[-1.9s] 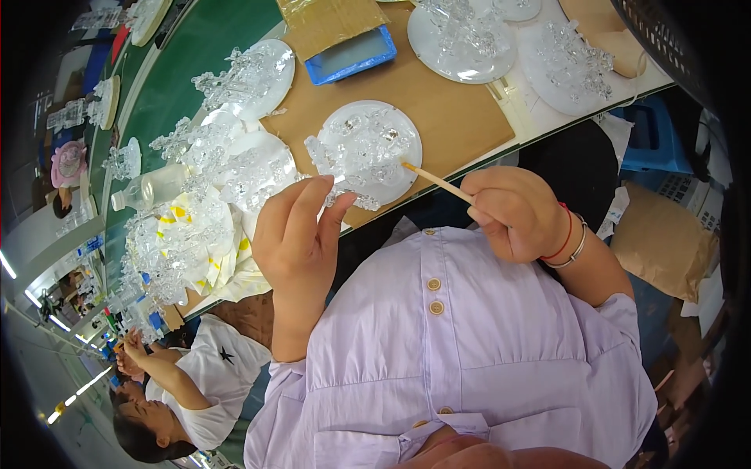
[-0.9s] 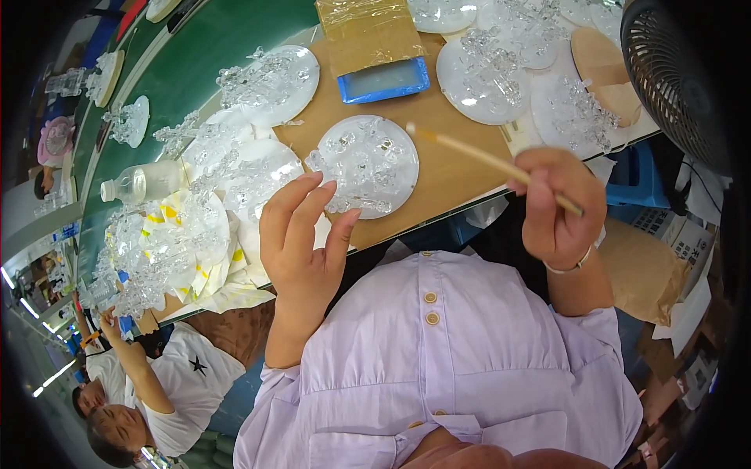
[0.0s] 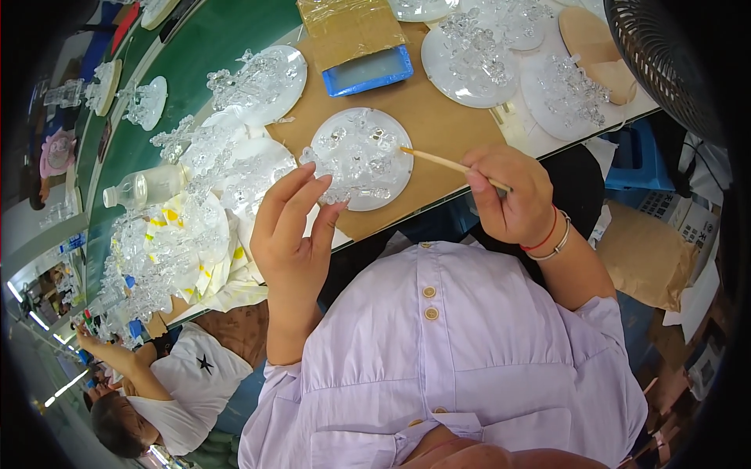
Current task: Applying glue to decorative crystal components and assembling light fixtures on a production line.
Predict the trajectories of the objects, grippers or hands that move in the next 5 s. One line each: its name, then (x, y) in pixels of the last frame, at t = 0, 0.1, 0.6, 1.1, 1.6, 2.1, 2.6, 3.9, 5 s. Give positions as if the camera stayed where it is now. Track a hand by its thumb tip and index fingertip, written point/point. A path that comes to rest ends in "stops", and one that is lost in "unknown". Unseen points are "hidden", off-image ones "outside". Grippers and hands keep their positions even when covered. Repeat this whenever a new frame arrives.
wooden glue brush: (455, 166) (454, 166) (461, 185) (445, 207) (449, 193) (451, 202) (440, 205) (460, 173) (462, 192)
crystal ornament on round white base: (358, 161) (358, 162) (361, 163) (363, 165) (364, 166) (363, 167) (363, 169) (371, 166) (374, 163)
left hand: (339, 199)/(327, 177) (338, 200)/(326, 178) (344, 199)/(330, 183) (359, 197)/(343, 184) (364, 198)/(346, 188) (375, 195)/(352, 184) (359, 223)/(347, 183) (385, 209)/(366, 173) (368, 199)/(363, 189)
right hand: (470, 171)/(475, 166) (468, 168)/(474, 165) (473, 190)/(479, 186) (457, 212)/(462, 211) (461, 199)/(469, 196) (463, 206)/(468, 207) (454, 216)/(456, 217) (473, 178)/(479, 178) (477, 196)/(483, 195)

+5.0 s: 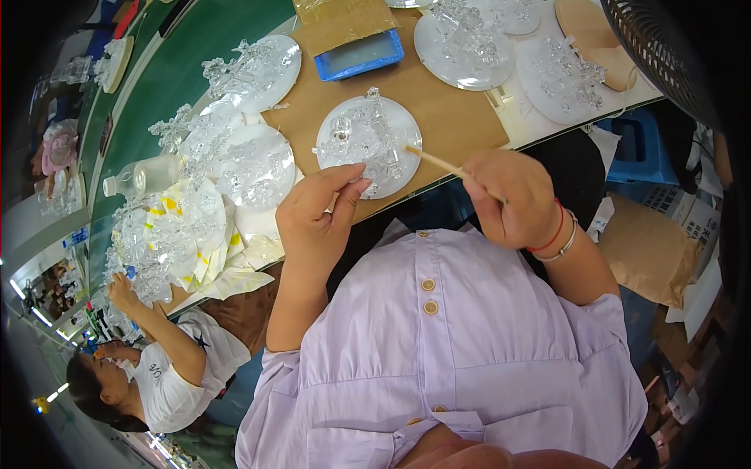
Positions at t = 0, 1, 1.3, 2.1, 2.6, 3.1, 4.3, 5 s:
wooden glue brush: (455, 171) (456, 198) (436, 219) (491, 132) (563, 131) (569, 105) (549, 98) (454, 139)
crystal ornament on round white base: (367, 145) (374, 143) (374, 144) (381, 145) (137, 64) outside hidden hidden
left hand: (361, 182)/(356, 170) (381, 177)/(376, 167) (383, 179)/(377, 168) (387, 181)/(384, 170) (117, 39)/(136, 37) outside (29, 190)/(57, 176) (234, 270)/(221, 267)
right hand: (471, 176)/(476, 174) (477, 208)/(481, 210) (455, 232)/(457, 233) (530, 145)/(526, 137) (616, 219)/(621, 190) (593, 208)/(610, 196) (590, 211)/(592, 178) (512, 230)/(503, 207)

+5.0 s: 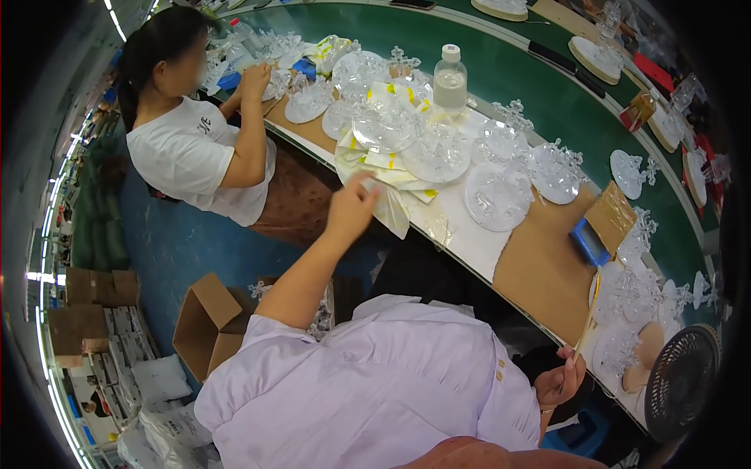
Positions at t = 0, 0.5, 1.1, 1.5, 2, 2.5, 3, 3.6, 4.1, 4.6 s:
wooden glue brush: (588, 319) (579, 333) (583, 336) (587, 333) (579, 334) (582, 324) (596, 328) (608, 263) (611, 259) (608, 300)
crystal ornament on round white base: (498, 192) (498, 192) (498, 192) (498, 192) (516, 205) (544, 245) (533, 245) (527, 247) (528, 251) (534, 252)
left hand: (380, 191)/(372, 175) (429, 233)/(431, 204) (462, 215)/(461, 198) (501, 162)/(505, 141) (508, 163)/(514, 151) (560, 225)/(570, 204) (535, 223)/(535, 212) (524, 229)/(528, 214) (518, 231)/(523, 219) (526, 235)/(533, 223)
right hand: (559, 374)/(571, 361) (551, 382)/(563, 367) (553, 388)/(565, 376) (560, 388)/(570, 374) (552, 382)/(563, 374) (556, 377)/(567, 365) (563, 384)/(578, 368) (613, 270)/(617, 270) (616, 265)/(619, 265) (618, 328)/(614, 326)

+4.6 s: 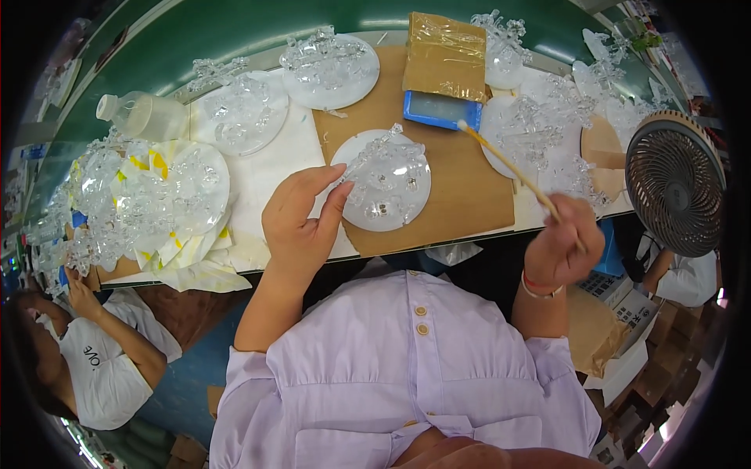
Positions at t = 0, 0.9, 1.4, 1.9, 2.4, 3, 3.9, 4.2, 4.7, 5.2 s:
wooden glue brush: (521, 179) (429, 211) (429, 200) (404, 211) (390, 227) (394, 198) (427, 193) (431, 206) (439, 215) (446, 210)
right hand: (561, 216)/(551, 204) (445, 249)/(452, 242) (439, 203)/(449, 196) (419, 230)/(424, 212) (396, 265)/(419, 264) (391, 235)/(413, 213) (440, 218)/(450, 205) (450, 226)/(458, 215) (459, 234)/(470, 227) (480, 219)/(487, 211)

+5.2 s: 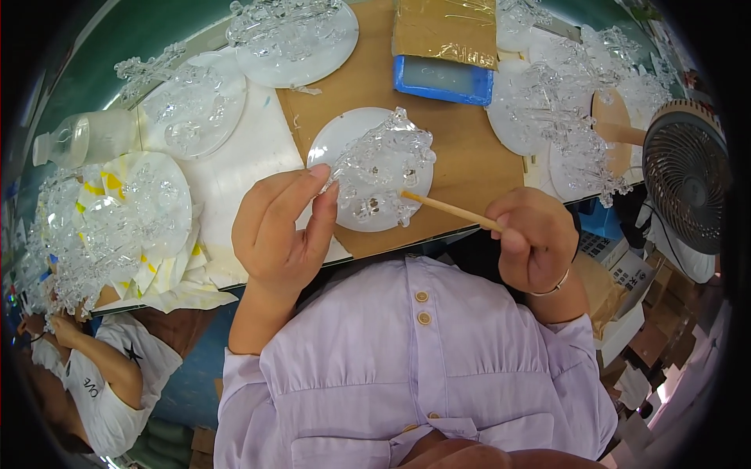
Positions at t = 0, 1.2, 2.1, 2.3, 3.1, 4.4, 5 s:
wooden glue brush: (458, 212) (503, 190) (472, 232) (476, 232) (493, 227) (476, 252) (479, 240)
crystal ornament on round white base: (373, 168) (375, 166) (370, 170) (385, 175) (394, 179) (384, 202) (386, 202)
left hand: (327, 182)/(322, 165) (323, 172)/(307, 165) (318, 181)/(296, 172) (329, 170)/(311, 132) (356, 197)/(335, 165) (352, 250)/(345, 234) (361, 250)/(352, 237)
right hand: (502, 226)/(508, 212) (519, 190)/(521, 187) (478, 258)/(493, 255) (483, 250)/(497, 246) (494, 240)/(507, 237) (480, 267)/(493, 265) (482, 255)/(495, 254)

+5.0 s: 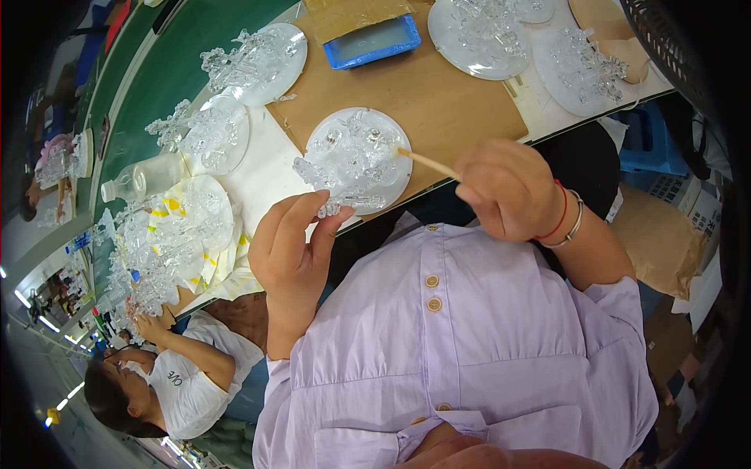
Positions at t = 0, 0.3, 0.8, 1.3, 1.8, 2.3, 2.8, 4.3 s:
wooden glue brush: (446, 170) (446, 193) (442, 169) (443, 166) (447, 160) (443, 44) (465, 63) (435, 127)
crystal ornament on round white base: (356, 162) (354, 162) (352, 152) (352, 151) (353, 153) (338, 139) (341, 136) (352, 145)
left hand: (344, 207)/(320, 194) (343, 208)/(321, 194) (360, 179)/(336, 171) (352, 185)/(331, 173) (359, 177)/(345, 167) (360, 149)/(345, 138) (346, 185)/(311, 142) (348, 187)/(338, 166)
right hand: (460, 186)/(466, 180) (463, 214)/(468, 206) (453, 186)/(459, 180) (459, 177)/(458, 173) (460, 171)/(466, 165) (473, 39)/(474, 36) (507, 59)/(501, 55) (451, 127)/(451, 124)

